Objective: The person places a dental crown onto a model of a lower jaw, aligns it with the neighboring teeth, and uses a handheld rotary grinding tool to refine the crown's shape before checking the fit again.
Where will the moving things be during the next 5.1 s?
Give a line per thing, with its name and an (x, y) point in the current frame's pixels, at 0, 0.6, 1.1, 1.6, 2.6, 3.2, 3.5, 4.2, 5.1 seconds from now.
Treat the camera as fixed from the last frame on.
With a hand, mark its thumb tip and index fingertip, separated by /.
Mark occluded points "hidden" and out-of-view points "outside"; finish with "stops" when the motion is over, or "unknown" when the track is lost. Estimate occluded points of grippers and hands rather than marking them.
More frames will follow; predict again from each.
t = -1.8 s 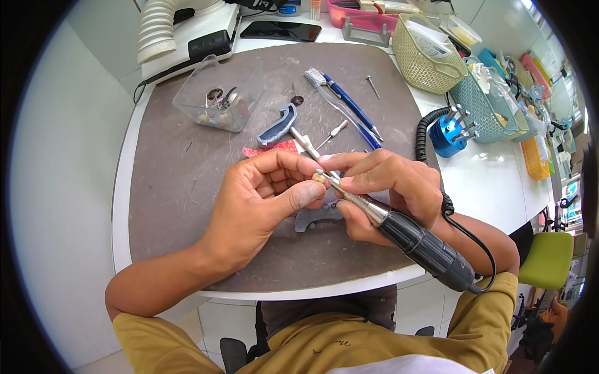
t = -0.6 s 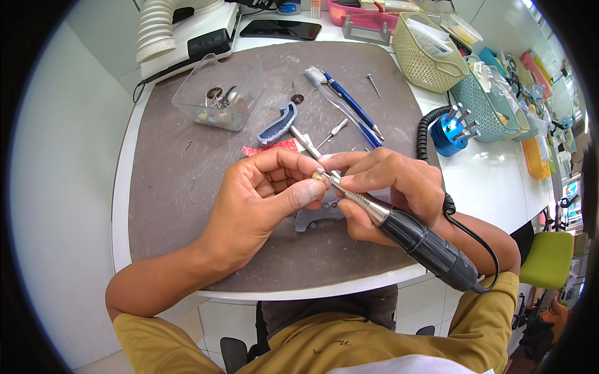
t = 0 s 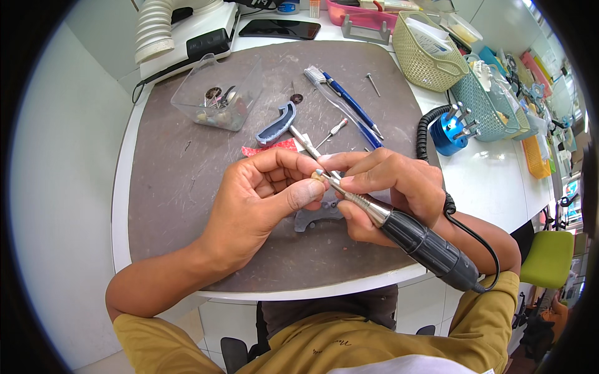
black and silver rotary grinding tool: (406, 231) (406, 231) (405, 232) (413, 223) (421, 206) (408, 108) (395, 108) stops
small ivory dental crown: hidden hidden (317, 176) (314, 173) (303, 155) (304, 152) (304, 150) hidden (341, 159)
gray lower jaw model: (316, 214) (316, 214) (316, 214) (316, 214) (316, 214) (316, 214) (316, 214) (330, 212) (301, 155)
right hand: (342, 201)/(347, 179) (341, 200)/(347, 181) (341, 200)/(345, 180) (347, 198)/(356, 175) (351, 182)/(358, 155) (374, 120)/(377, 126) (383, 118)/(395, 86) (357, 141)/(344, 125) (348, 165)/(336, 141)

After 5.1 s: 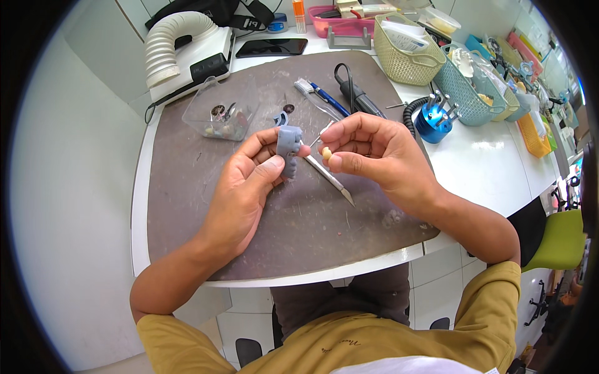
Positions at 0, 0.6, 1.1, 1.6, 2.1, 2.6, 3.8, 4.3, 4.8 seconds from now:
small ivory dental crown: (327, 153) (324, 159) (323, 161) (321, 165) (321, 166) (322, 167) (325, 179) (324, 168) (307, 162)
gray lower jaw model: (289, 151) (310, 163) (312, 168) (313, 168) (313, 166) (313, 166) (318, 181) (315, 169) (310, 169)
left hand: (280, 156)/(292, 135) (309, 178)/(305, 151) (314, 183)/(306, 159) (315, 185)/(305, 161) (315, 187)/(305, 161) (312, 184)/(308, 157) (317, 189)/(321, 168) (316, 187)/(314, 156) (307, 172)/(309, 141)
right hand: (331, 157)/(322, 140) (330, 166)/(325, 150) (327, 167)/(327, 157) (329, 165)/(325, 156) (326, 168)/(324, 169) (325, 166)/(323, 175) (327, 179)/(333, 184) (328, 165)/(327, 171) (333, 169)/(324, 151)

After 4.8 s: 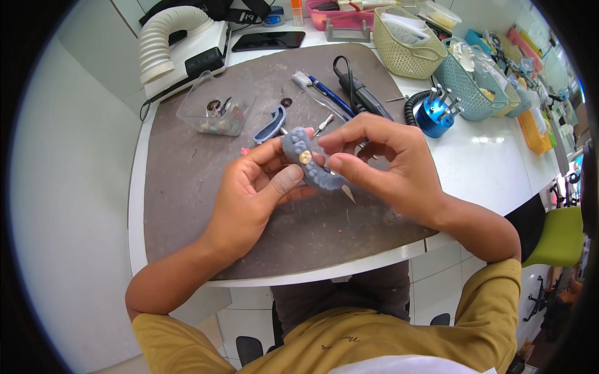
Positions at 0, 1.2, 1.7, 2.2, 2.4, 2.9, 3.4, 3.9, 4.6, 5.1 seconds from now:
small ivory dental crown: (305, 157) (302, 170) (302, 173) (304, 164) (313, 165) (320, 162) (321, 165) (322, 166) (322, 170) (322, 172)
gray lower jaw model: (309, 165) (302, 188) (303, 190) (305, 181) (315, 179) (313, 169) (312, 169) (313, 172) (315, 173) (311, 168)
left hand: (306, 168)/(307, 135) (300, 175)/(327, 160) (300, 176)/(326, 157) (299, 172)/(323, 149) (299, 165)/(318, 143) (302, 174)/(305, 153) (308, 182)/(302, 160) (308, 179)/(301, 160) (313, 185)/(301, 164) (312, 188)/(301, 169)
right hand: (332, 165)/(323, 146) (334, 183)/(324, 145) (335, 189)/(325, 148) (336, 176)/(328, 141) (339, 158)/(331, 131) (332, 157)/(324, 162) (329, 165)/(322, 166) (328, 167)/(321, 169) (325, 170)/(320, 173) (325, 174)/(325, 175)

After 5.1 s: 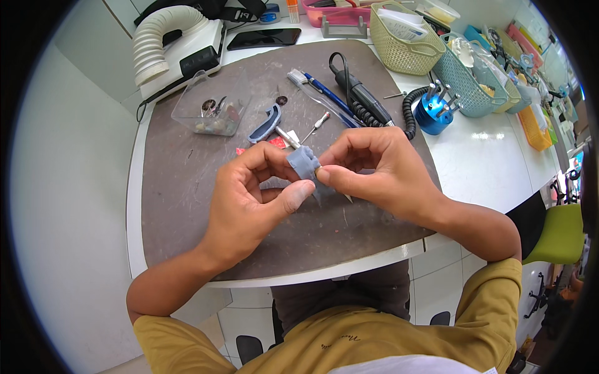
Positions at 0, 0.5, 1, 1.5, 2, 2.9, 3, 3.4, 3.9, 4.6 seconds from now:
small ivory dental crown: (317, 172) (324, 160) (338, 159) (352, 159) (352, 159) (332, 160) (330, 160) (320, 160) (321, 163) (320, 167)
gray lower jaw model: (306, 168) (305, 167) (307, 164) (307, 165) (306, 165) (289, 149) (289, 149) (309, 164) (310, 167) (312, 169)
left hand: (307, 189)/(296, 169) (302, 183)/(293, 164) (298, 173)/(298, 152) (307, 187)/(296, 159) (309, 187)/(297, 165) (280, 152)/(279, 131) (283, 152)/(279, 133) (306, 176)/(299, 153) (308, 181)/(301, 156) (311, 183)/(304, 159)
right hand: (320, 174)/(321, 175) (327, 167)/(330, 167) (338, 165)/(341, 148) (323, 178)/(325, 157) (324, 177)/(326, 159) (364, 157)/(362, 147) (362, 158)/(360, 148) (327, 160)/(322, 156) (324, 162)/(321, 161) (324, 166)/(323, 167)

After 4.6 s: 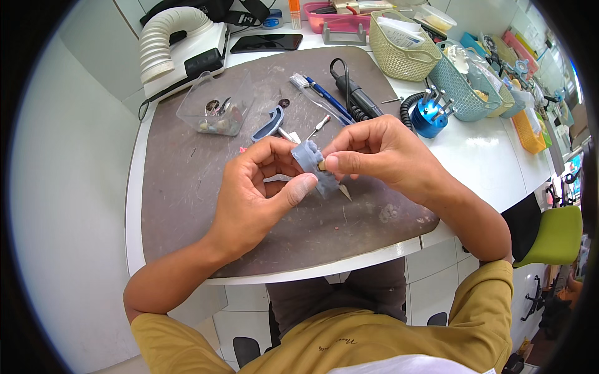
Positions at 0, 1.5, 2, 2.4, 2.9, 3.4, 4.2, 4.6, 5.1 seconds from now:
small ivory dental crown: (322, 165) (298, 191) stops
gray lower jaw model: (314, 167) (307, 192) (309, 190) (298, 189) stops
small black articulating paper: hidden (334, 149) (328, 165) (313, 190) (309, 190) (310, 187) (310, 191) (309, 187) (309, 193)
left hand: (313, 181)/(306, 158) (286, 206)/(290, 175) (294, 196)/(297, 182) stops
right hand: (326, 164)/(324, 166) (345, 157)/(343, 144) (346, 156)/(333, 147) (338, 187)/(325, 182) (334, 192)/(327, 184) (334, 190)/(326, 183) (334, 192)/(305, 175) (334, 189)/(310, 182) (328, 189)/(316, 183)

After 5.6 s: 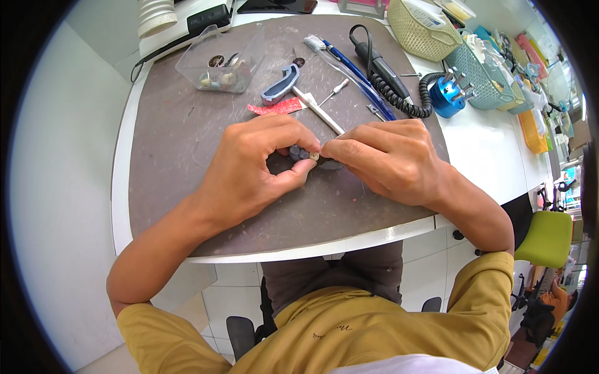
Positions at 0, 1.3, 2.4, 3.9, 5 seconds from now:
left hand: (302, 165)/(312, 148) (306, 172)/(308, 153) (304, 168)/(301, 153) stops
right hand: (348, 158)/(337, 148) (355, 153)/(344, 147) (352, 155)/(335, 146) (337, 156)/(329, 145) (333, 155)/(332, 144)

